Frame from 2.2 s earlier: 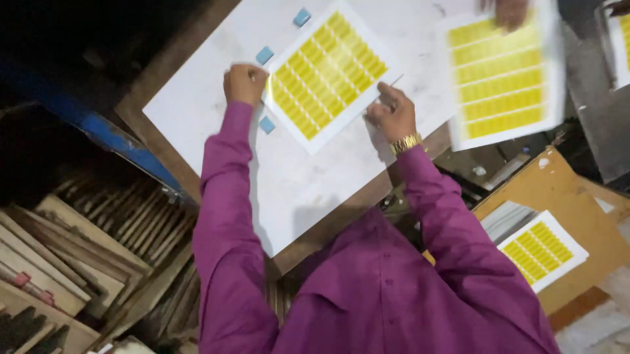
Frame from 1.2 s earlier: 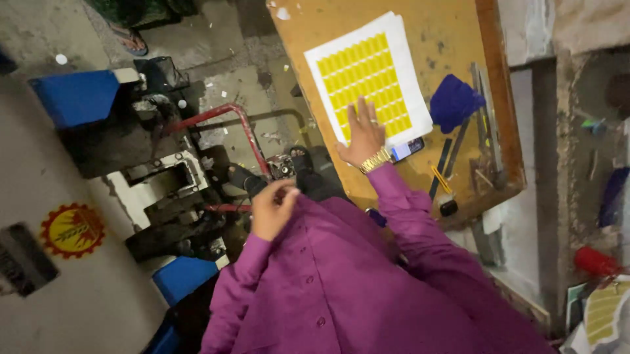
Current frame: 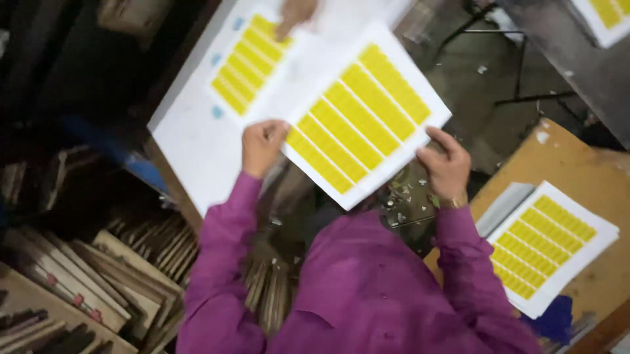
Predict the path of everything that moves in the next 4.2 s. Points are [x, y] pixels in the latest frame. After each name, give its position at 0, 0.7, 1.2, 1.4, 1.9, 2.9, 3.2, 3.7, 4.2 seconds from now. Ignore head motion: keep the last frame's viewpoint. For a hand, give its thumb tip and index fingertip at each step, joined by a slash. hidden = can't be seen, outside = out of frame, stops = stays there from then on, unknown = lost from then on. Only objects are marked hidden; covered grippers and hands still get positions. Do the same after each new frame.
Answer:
yellow label sheet: [358, 118] [243, 63] [243, 63] [243, 63] [243, 63] [243, 63] [243, 63] hidden hidden
yellow label sheet: [538, 246] [538, 246] [538, 246] [538, 246] [550, 242] [271, 90] [625, 19] stops
yellow label sheet: hidden hidden hidden hidden hidden [529, 241] [529, 241] [529, 241] [576, 233]
left hand: [286, 127]/[284, 125] [183, 72]/[180, 68] [429, 210]/[430, 200] [472, 256]/[472, 253] [509, 250]/[505, 248] [211, 97]/[209, 98] [176, 71]/[173, 63] [414, 176]/[417, 173] [494, 243]/[491, 242]
right hand: [424, 151]/[433, 133] [374, 123]/[379, 97] [469, 239]/[511, 230] [492, 239]/[520, 224] [544, 267]/[575, 262] [316, 115]/[324, 90] [382, 142]/[392, 109] [475, 222]/[512, 208] [522, 239]/[553, 227]

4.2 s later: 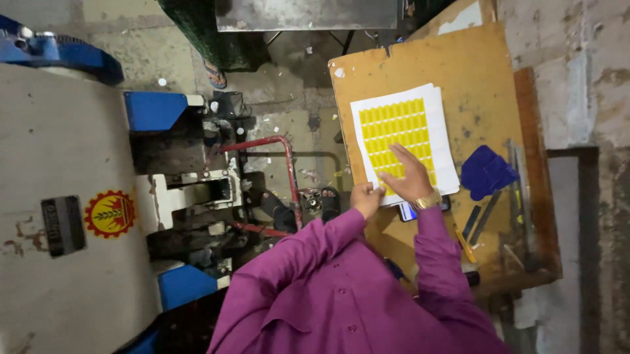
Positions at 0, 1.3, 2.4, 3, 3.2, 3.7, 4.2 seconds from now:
yellow label sheet: [398, 145] [252, 22] stops
yellow label sheet: hidden [408, 143] [408, 143] [359, 195] [307, 207] [305, 236] [469, 157]
left hand: [384, 188]/[384, 189] [79, 297]/[79, 298] [393, 181]/[394, 179] [324, 244]/[316, 233] [269, 295]/[257, 278] [285, 333]/[278, 321] [373, 183]/[367, 180]
right hand: [380, 179]/[389, 150] [145, 248]/[124, 227] [386, 167]/[387, 140] [367, 167]/[361, 150] [332, 186]/[322, 171] [340, 200]/[341, 191] [482, 170]/[486, 161]

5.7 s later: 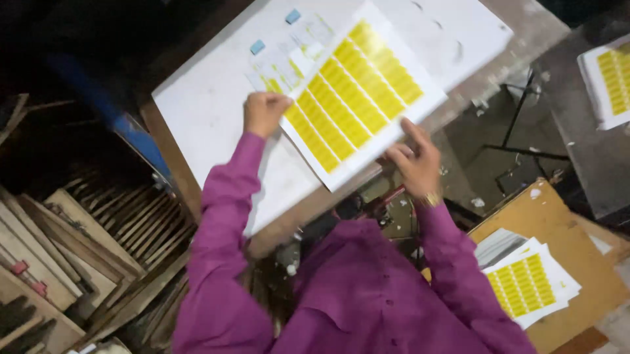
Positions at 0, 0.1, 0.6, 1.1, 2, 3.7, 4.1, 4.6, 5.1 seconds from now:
yellow label sheet: [354, 96] [323, 88] outside outside outside outside outside outside hidden
yellow label sheet: [519, 286] [519, 286] [519, 286] [519, 286] [556, 286] hidden hidden hidden [472, 152]
yellow label sheet: [514, 277] [514, 277] [514, 277] [514, 277] [514, 277] [514, 277] [517, 285] [495, 287] [364, 127]
left hand: [290, 102]/[286, 103] [270, 82]/[265, 83] [282, 69]/[279, 58] [497, 269]/[489, 267] [536, 293]/[532, 290] [439, 287]/[438, 273] [490, 307]/[488, 294] [507, 299]/[504, 295] [308, 127]/[305, 128]
right hand: [393, 149]/[404, 121] [364, 123]/[370, 101] [390, 127]/[399, 103] [502, 284]/[520, 280] [545, 306]/[564, 296] [463, 280]/[494, 267] [507, 296]/[535, 291] [536, 300]/[540, 283] [414, 171]/[421, 151]

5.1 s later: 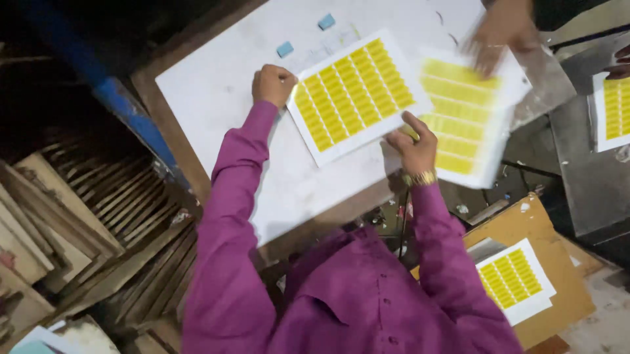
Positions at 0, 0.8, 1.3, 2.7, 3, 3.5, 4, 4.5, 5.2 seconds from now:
yellow label sheet: [354, 94] hidden hidden [521, 113] hidden hidden hidden hidden hidden
yellow label sheet: [507, 280] [507, 280] [553, 279] [321, 64] [576, 138] stops
yellow label sheet: hidden hidden hidden [500, 297] [500, 297] [500, 297] [569, 287] [550, 298] [330, 116]
left hand: [296, 80]/[293, 81] [363, 136]/[359, 135] [459, 271]/[460, 266] [263, 71]/[262, 72] [274, 55]/[271, 43] [445, 267]/[450, 259] [473, 277]/[470, 275] [467, 257]/[462, 255] [278, 100]/[274, 101]
right hand: [399, 135]/[409, 116] [462, 238]/[496, 234] [483, 260]/[508, 251] [369, 123]/[376, 109] [441, 186]/[457, 167] [468, 263]/[509, 264] [495, 277]/[523, 271] [504, 275]/[518, 263] [386, 145]/[393, 129]

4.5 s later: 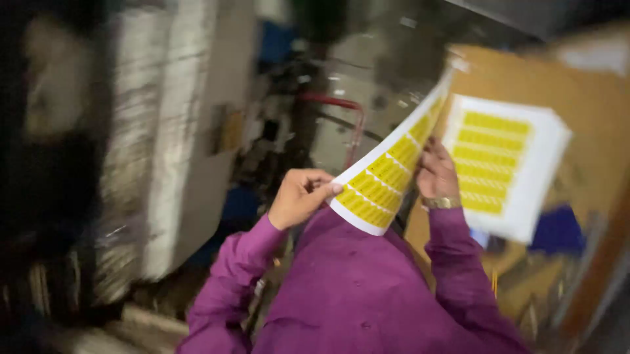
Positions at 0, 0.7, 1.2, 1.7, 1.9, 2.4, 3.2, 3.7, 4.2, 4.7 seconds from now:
yellow label sheet: [392, 167] [154, 189] [46, 260] [46, 260] [46, 260] [46, 260] [46, 260] hidden hidden hidden
yellow label sheet: [488, 163] [488, 163] [451, 167] [418, 170] [427, 170] [344, 188] [118, 158] hidden hidden hidden
yellow label sheet: hidden hidden hidden hidden hidden [425, 168] [425, 168] [425, 168] [436, 141] [430, 147]
left hand: [336, 187]/[338, 186] [172, 192]/[171, 194] [179, 242]/[185, 230] [395, 218]/[387, 202] [413, 208]/[403, 205] [283, 221]/[286, 211] [111, 186]/[112, 190] [64, 173]/[69, 168] [394, 201]/[394, 191] [402, 190]/[402, 184]
right hand: [426, 155]/[430, 134] [238, 157]/[235, 141] [386, 156]/[387, 139] [409, 187]/[413, 164] [405, 190]/[417, 167] [364, 174]/[362, 153] [168, 145]/[161, 123] [381, 174]/[407, 151] [409, 174]/[424, 148] [457, 180]/[471, 158]

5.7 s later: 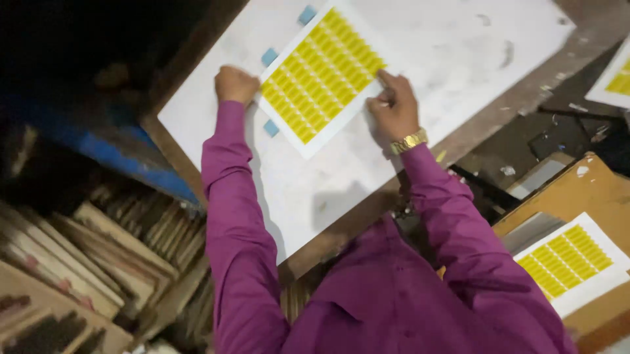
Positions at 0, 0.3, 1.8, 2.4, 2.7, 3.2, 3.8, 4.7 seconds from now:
yellow label sheet: [322, 75] [272, 14] [272, 14] [272, 14] [389, 106] [454, 125] [437, 201] [442, 241]
left hand: [255, 80]/[250, 86] [245, 23]/[238, 9] [355, 246]/[350, 238] outside [428, 176]/[400, 143] [434, 185]/[441, 155] [382, 213]/[378, 197] [347, 296]/[338, 292]
right hand: [372, 101]/[381, 73] [448, 116]/[457, 86] [460, 150]/[468, 123] [470, 188]/[478, 171] [474, 208]/[479, 191] [483, 209]/[493, 193] [501, 204]/[495, 187] [530, 257]/[538, 257]

